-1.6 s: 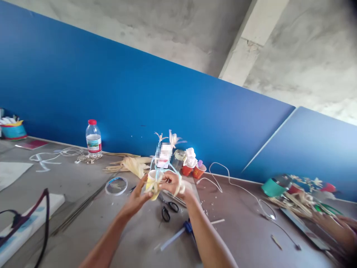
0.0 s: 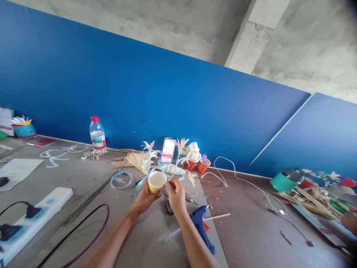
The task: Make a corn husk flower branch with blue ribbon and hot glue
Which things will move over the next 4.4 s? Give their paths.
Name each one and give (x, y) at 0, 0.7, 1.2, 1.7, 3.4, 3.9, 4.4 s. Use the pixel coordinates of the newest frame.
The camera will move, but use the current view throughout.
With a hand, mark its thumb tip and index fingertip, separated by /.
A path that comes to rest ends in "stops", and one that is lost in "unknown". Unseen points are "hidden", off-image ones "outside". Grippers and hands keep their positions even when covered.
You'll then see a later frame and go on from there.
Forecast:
yellow paper cup with corn husk flower branches: (157, 183) (157, 184) (156, 184) (159, 182) (117, 152) stops
left hand: (161, 192)/(156, 179) (161, 193)/(157, 179) (161, 192)/(156, 178) (160, 193)/(155, 177) (153, 187)/(157, 184) (149, 189)/(155, 188) unknown
right hand: (167, 182)/(167, 184) (166, 182)/(166, 184) (163, 188)/(163, 180) (165, 186)/(165, 183) (122, 151)/(122, 146) (126, 153)/(128, 147) (152, 181)/(151, 172)

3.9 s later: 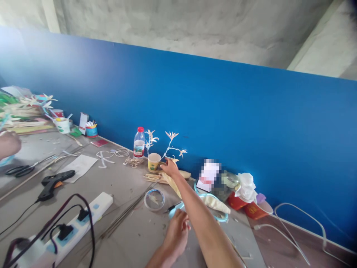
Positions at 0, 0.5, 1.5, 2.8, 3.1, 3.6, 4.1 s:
right hand: (162, 166)/(164, 159) (191, 214)/(190, 201) outside/(218, 263) (239, 259)/(230, 251) (228, 259)/outside (225, 259)/outside (225, 257)/outside

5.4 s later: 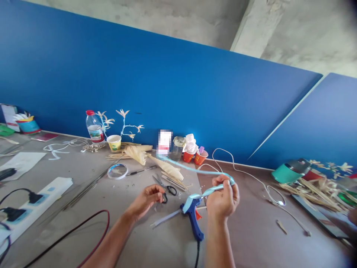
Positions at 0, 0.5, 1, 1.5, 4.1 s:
long light blue ribbon: (215, 179) (159, 214) (148, 209) (160, 204) (131, 185)
left hand: (163, 193)/(163, 193) (157, 186)/(159, 184) (155, 186)/(159, 186) (161, 210)/(172, 223) (147, 171)/(142, 181)
right hand: (225, 179)/(221, 177) (172, 263)/(156, 264) unknown

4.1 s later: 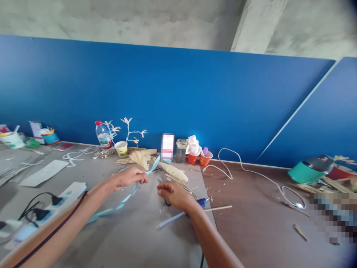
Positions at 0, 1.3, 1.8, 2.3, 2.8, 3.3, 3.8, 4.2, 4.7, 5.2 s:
long light blue ribbon: (136, 188) (132, 198) (168, 177) (188, 180) (186, 167) (190, 177) (159, 195) (149, 199) (153, 209) (152, 210)
left hand: (149, 175)/(146, 184) (74, 216)/(70, 233) (136, 180)/(134, 191) (157, 185)/(156, 195) (150, 159)/(150, 165) (163, 159)/(163, 160) (159, 161)/(156, 162) (153, 165)/(151, 165) (155, 167)/(152, 166) (155, 168)/(152, 167)
right hand: (158, 192)/(156, 191) (182, 174)/(184, 177) (199, 153)/(200, 159) (212, 159)/(213, 164) (214, 172)/(211, 168) (212, 190)/(208, 186) (172, 221)/(165, 221) (161, 207)/(155, 191) (159, 150)/(175, 141) (159, 147)/(175, 139)

